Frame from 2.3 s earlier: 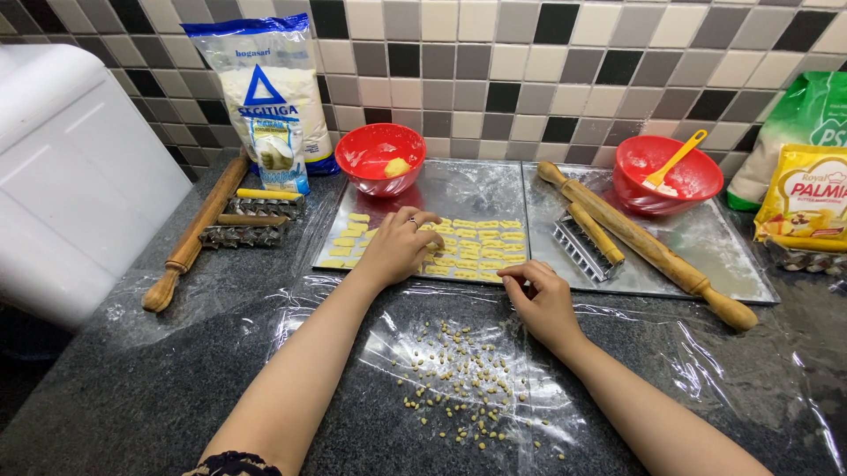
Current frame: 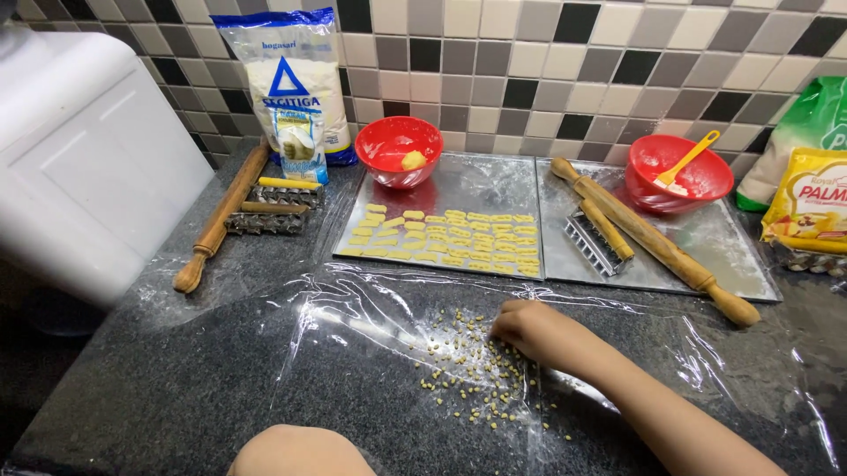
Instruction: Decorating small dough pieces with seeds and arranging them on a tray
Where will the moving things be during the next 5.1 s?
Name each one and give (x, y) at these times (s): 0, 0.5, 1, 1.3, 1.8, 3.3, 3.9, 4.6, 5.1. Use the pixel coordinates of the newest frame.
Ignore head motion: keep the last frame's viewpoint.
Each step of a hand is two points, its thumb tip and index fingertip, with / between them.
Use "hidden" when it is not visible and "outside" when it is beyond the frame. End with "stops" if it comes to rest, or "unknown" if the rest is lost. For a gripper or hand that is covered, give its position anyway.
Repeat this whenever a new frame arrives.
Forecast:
pinch of small yellow seeds: (494, 337) (485, 291) (437, 229) (433, 243) (433, 224) (406, 246) (436, 225) (435, 245) hidden
right hand: (504, 339)/(502, 339) (485, 294)/(485, 290) (434, 229)/(436, 224) (433, 243)/(434, 240) (436, 229)/(435, 226) (413, 249)/(410, 244) (436, 229)/(440, 228) (436, 244)/(442, 241) (464, 290)/(465, 285)

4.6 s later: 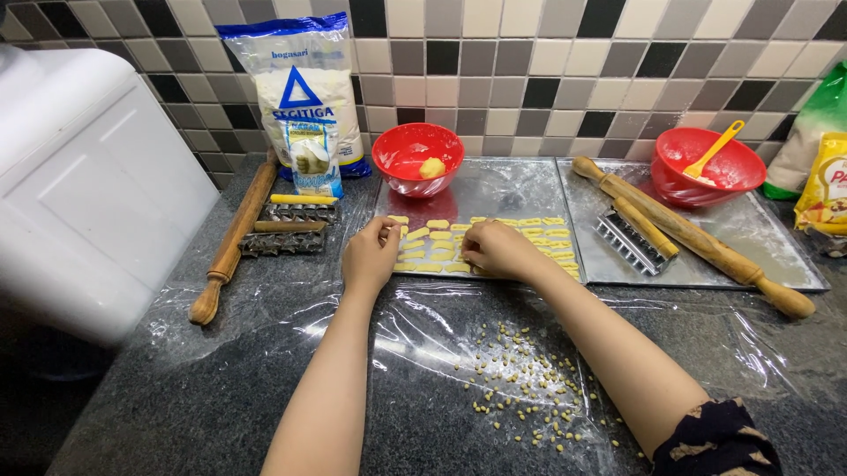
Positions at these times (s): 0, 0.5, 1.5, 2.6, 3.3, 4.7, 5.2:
pinch of small yellow seeds: hidden hidden (520, 315) (469, 260) hidden hidden hidden
right hand: (466, 257)/(471, 254) (509, 305)/(508, 300) (524, 319)/(523, 317) (471, 259)/(474, 257) (513, 282)/(506, 279) (519, 307)/(521, 296) (529, 332)/(522, 317)

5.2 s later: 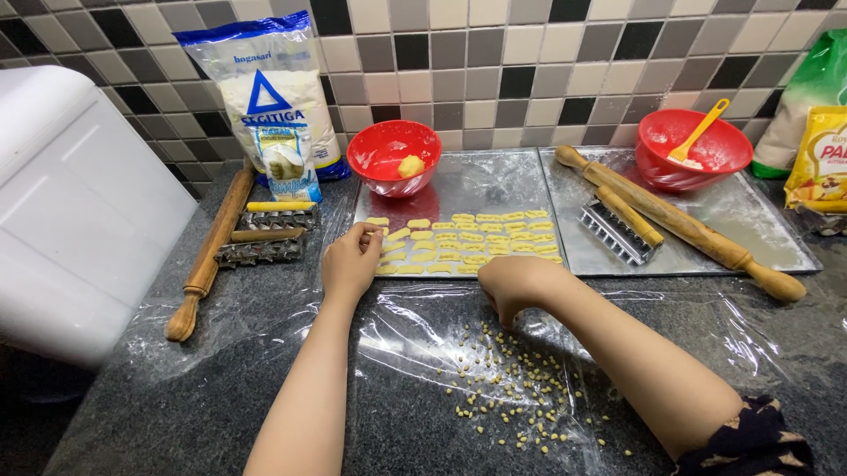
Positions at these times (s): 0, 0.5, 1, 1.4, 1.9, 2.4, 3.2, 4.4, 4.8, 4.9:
pinch of small yellow seeds: (506, 328) (455, 254) (457, 254) hidden hidden hidden hidden hidden hidden hidden
pinch of small yellow seeds: hidden hidden hidden hidden hidden (508, 333) (435, 260) (430, 262) hidden hidden
right hand: (514, 328)/(507, 314) (456, 256)/(464, 254) (458, 255)/(462, 252) (488, 240)/(482, 235) (512, 333)/(513, 328) (513, 334)/(514, 334) (434, 262)/(435, 257) (437, 264)/(432, 261) (454, 252)/(448, 247) (469, 283)/(464, 280)

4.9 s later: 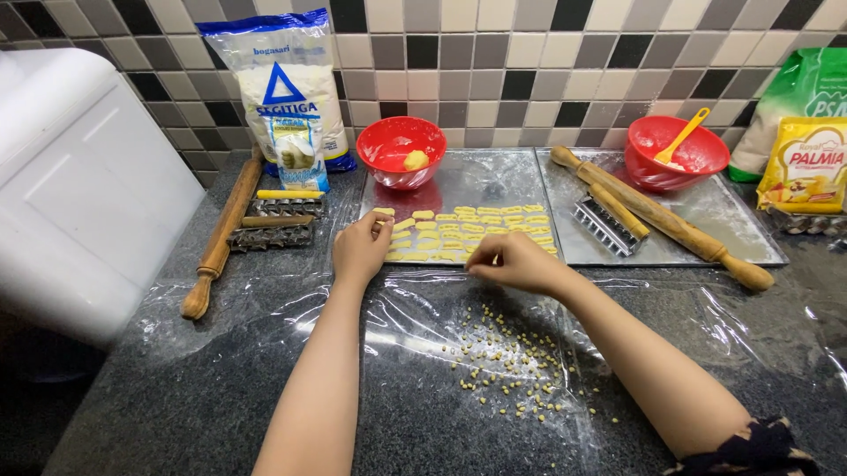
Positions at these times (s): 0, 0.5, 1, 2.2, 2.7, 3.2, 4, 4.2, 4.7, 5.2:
pinch of small yellow seeds: hidden hidden (483, 313) (443, 257) (446, 257) (448, 256) hidden hidden hidden hidden
pinch of small yellow seeds: hidden hidden hidden hidden hidden hidden hidden hidden (482, 319) (423, 250)
right hand: (471, 271)/(466, 269) (493, 309)/(484, 310) (487, 310)/(484, 312) (446, 259)/(450, 254) (450, 259)/(452, 257) (454, 259)/(455, 257) (474, 259)/(470, 257) (488, 306)/(487, 305) (485, 319)/(490, 316) (427, 250)/(431, 247)

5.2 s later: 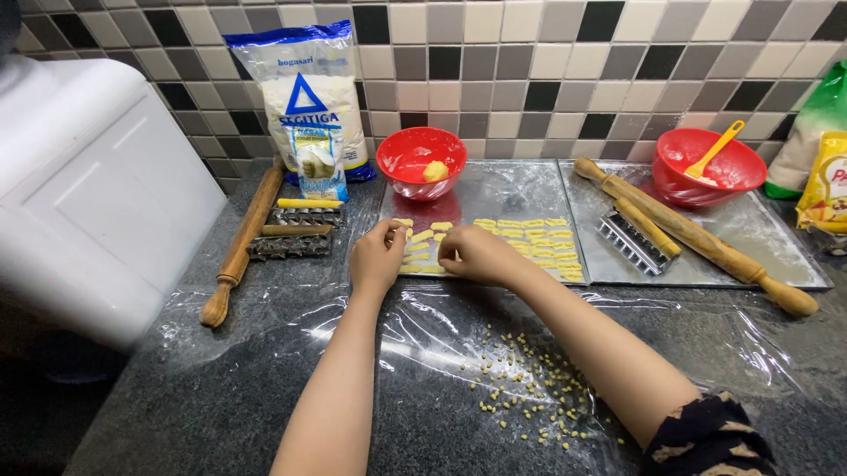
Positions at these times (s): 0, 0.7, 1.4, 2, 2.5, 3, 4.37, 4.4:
pinch of small yellow seeds: (441, 262) (435, 223) hidden hidden hidden hidden hidden hidden
pinch of small yellow seeds: hidden hidden hidden hidden hidden (589, 367) (574, 347) (574, 347)
right hand: (446, 263)/(449, 259) (439, 225)/(441, 220) (443, 214)/(443, 210) (658, 137)/(651, 132) (596, 365)/(587, 358) (590, 369)/(589, 366) (584, 353)/(578, 350) (583, 353)/(578, 350)

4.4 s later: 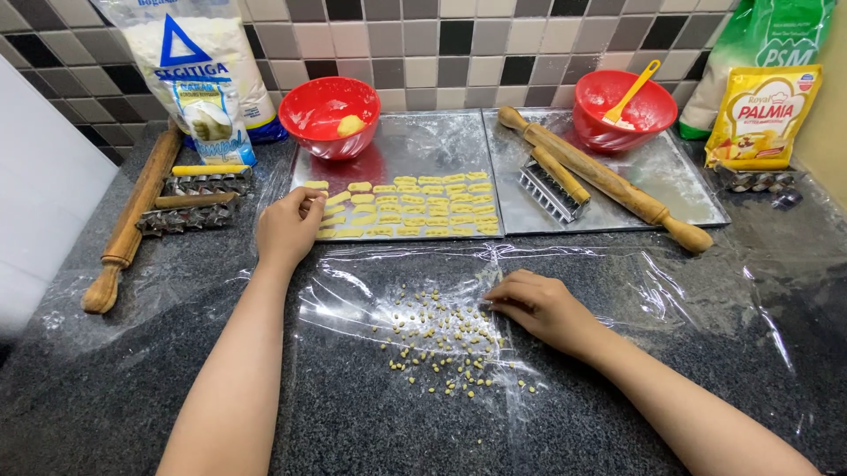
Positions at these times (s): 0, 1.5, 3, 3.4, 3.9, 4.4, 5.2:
pinch of small yellow seeds: (484, 301) (362, 182) stops
left hand: (320, 203)/(323, 202) (295, 190)/(300, 185) (299, 191)/(304, 188) stops
right hand: (493, 306)/(488, 304) (362, 183)/(364, 180) (364, 181)/(363, 178) (362, 183)/(363, 180) (364, 180)/(362, 177) (366, 186)/(364, 181) (371, 182)/(362, 181)

